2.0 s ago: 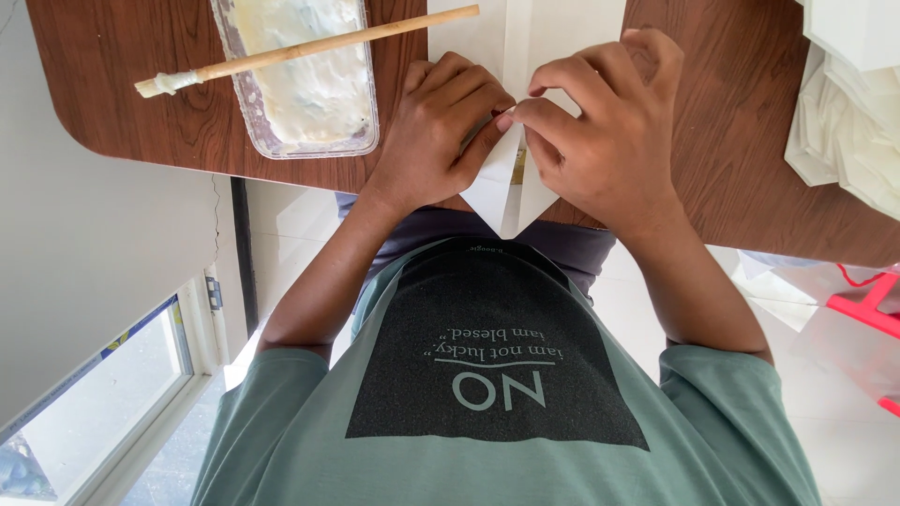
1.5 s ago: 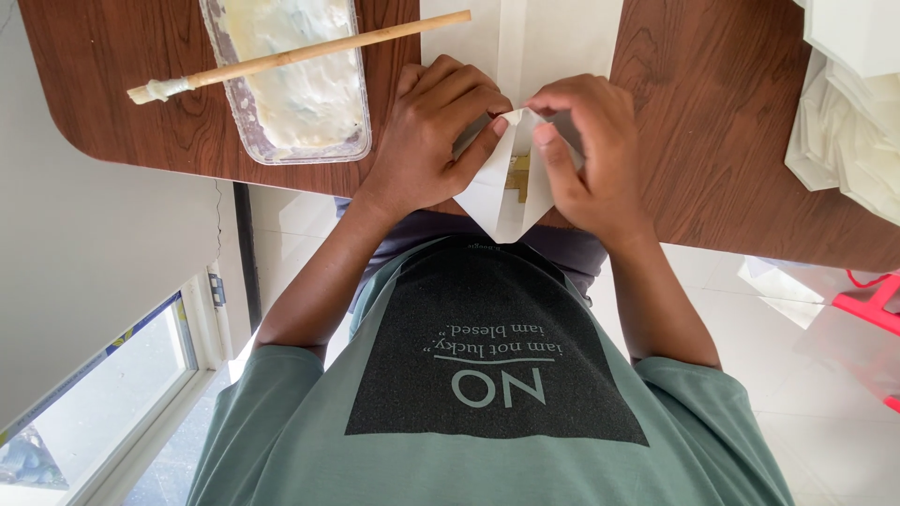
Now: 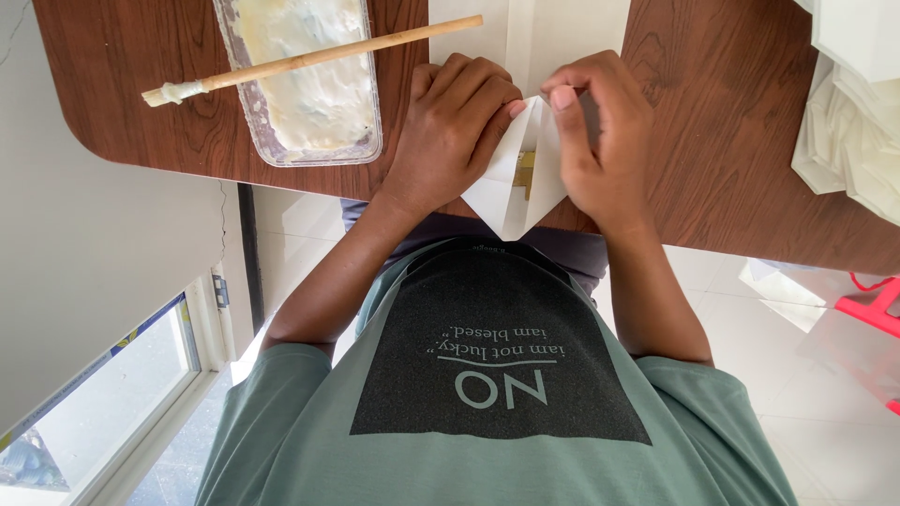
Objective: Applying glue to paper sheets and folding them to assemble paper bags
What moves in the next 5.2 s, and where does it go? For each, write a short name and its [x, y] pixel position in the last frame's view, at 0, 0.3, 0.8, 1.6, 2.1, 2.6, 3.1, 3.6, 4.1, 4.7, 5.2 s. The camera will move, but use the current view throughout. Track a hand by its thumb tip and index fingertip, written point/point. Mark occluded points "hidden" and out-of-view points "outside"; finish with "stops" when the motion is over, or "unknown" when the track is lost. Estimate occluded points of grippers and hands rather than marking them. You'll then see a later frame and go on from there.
left hand: [517, 97]/[508, 107] [528, 97]/[522, 102] [534, 87]/[512, 82] [496, 108]/[530, 80] [520, 140]/[534, 72] [511, 121]/[519, 66] [524, 103]/[508, 107] [508, 135]/[494, 124] [484, 132]/[478, 141] [474, 130]/[470, 139] [473, 130]/[490, 141]
right hand: [560, 88]/[547, 95] [553, 96]/[558, 114] [547, 87]/[556, 102] [541, 75]/[557, 94] [545, 168]/[540, 124] [524, 262]/[512, 237] [556, 116]/[566, 119] [560, 147]/[583, 125] [572, 141]/[582, 131] [560, 138]/[564, 129] [529, 155]/[529, 158]

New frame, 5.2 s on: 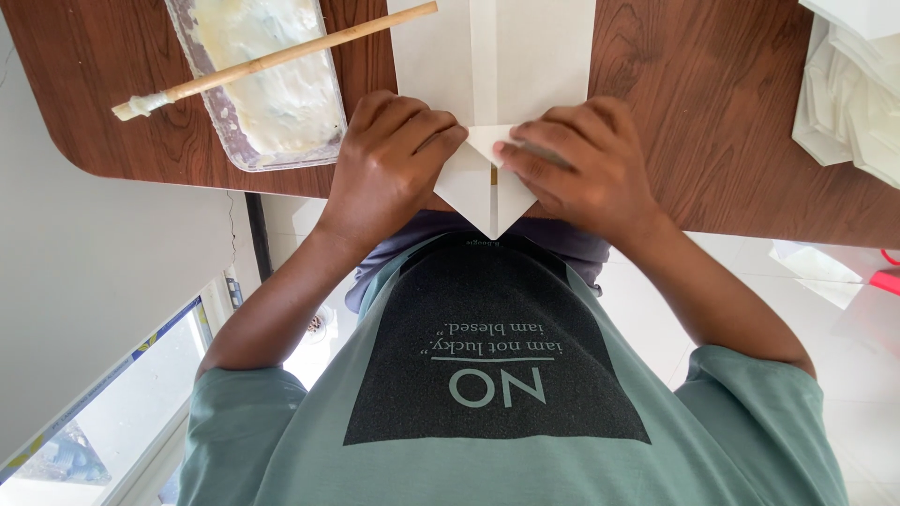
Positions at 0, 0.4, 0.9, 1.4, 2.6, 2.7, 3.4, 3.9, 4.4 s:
white paper bag: [492, 87] [491, 90] [496, 96] [493, 101] [494, 107] stops
left hand: [441, 123]/[459, 133] [440, 150]/[464, 142] [445, 200]/[474, 156] [454, 209]/[462, 196] [472, 208]/[457, 207] [466, 199]/[457, 196] [465, 186]/[492, 170] [457, 192]/[459, 185] [462, 204]/[471, 175]
right hand: [504, 145]/[501, 149] [508, 155]/[507, 166] [500, 228]/[499, 177] [504, 213]/[519, 204] [508, 204]/[520, 211] [512, 195]/[525, 205] [521, 182]/[494, 174] [510, 196]/[517, 201] [513, 199]/[510, 190]

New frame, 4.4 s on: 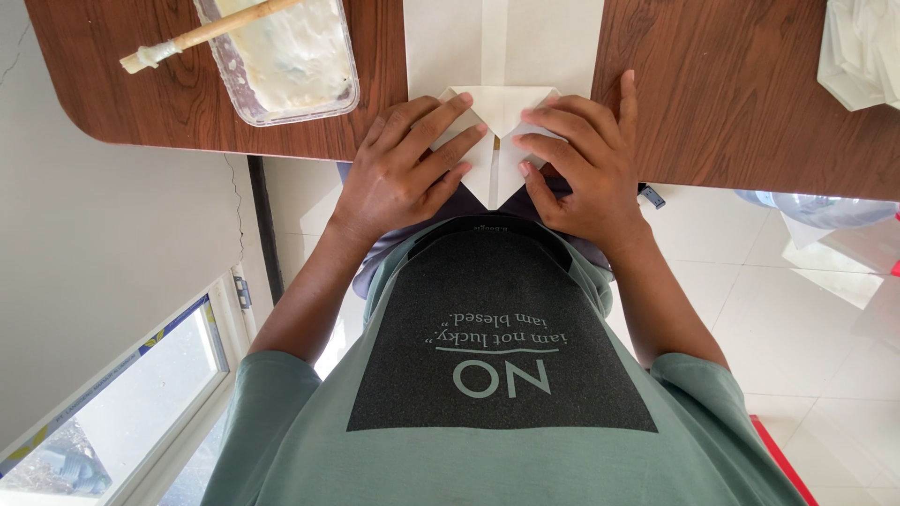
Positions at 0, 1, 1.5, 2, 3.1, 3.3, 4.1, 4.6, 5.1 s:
white paper bag: [501, 67] outside [520, 7] [520, 7] [520, 7] [520, 7] [513, 23] [520, 17] outside
wooden glue brush: [264, 8] outside [404, 152] [395, 104] [714, 3] [711, 13] [809, 96] [781, 119] [799, 114]
left hand: [470, 158]/[479, 126] [247, 41]/[221, 20] [388, 126]/[363, 121] [382, 120]/[209, 80] [399, 182]/[372, 155] [458, 134]/[429, 76] [504, 16]/outside [532, 51]/outside [537, 39]/outside
right hand: [523, 152]/[519, 142] [519, 136]/[522, 92] [378, 177]/[399, 110] [341, 95]/[348, 81] [763, 6]/[720, 1] [770, 7]/[731, 1] [826, 84]/[782, 86] [747, 101]/[728, 96] [829, 115]/[804, 110]

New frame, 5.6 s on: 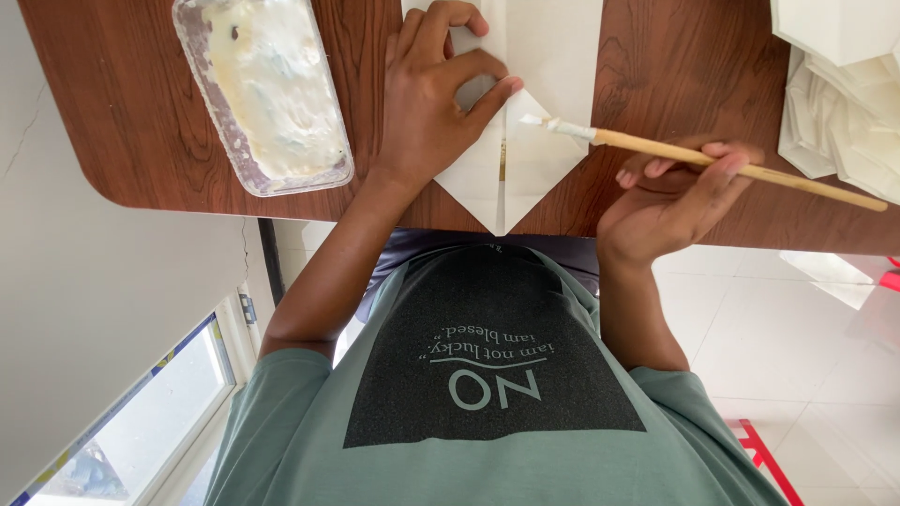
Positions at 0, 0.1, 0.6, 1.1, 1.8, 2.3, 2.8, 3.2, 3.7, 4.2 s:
wooden glue brush: [703, 159] [703, 150] [729, 180] [650, 233] [669, 192] [676, 217] [671, 236] [649, 236] [712, 203] [708, 200]
left hand: [519, 74]/[498, 71] [514, 70]/[495, 51] [498, 123]/[526, 85] [511, 157]/[522, 68] [513, 158]/[513, 64] [513, 157]/[509, 62] [512, 154]/[491, 88] [514, 151]/[496, 86] [515, 154]/[524, 75] [512, 159]/[520, 75]
right hand: [734, 164]/[704, 159] [737, 158]/[704, 150] [751, 185]/[721, 174] [618, 210]/[621, 197] [622, 168]/[628, 152] [627, 187]/[632, 172] [640, 216]/[644, 198] [626, 224]/[629, 210] [664, 187]/[646, 172] [647, 170]/[631, 156]

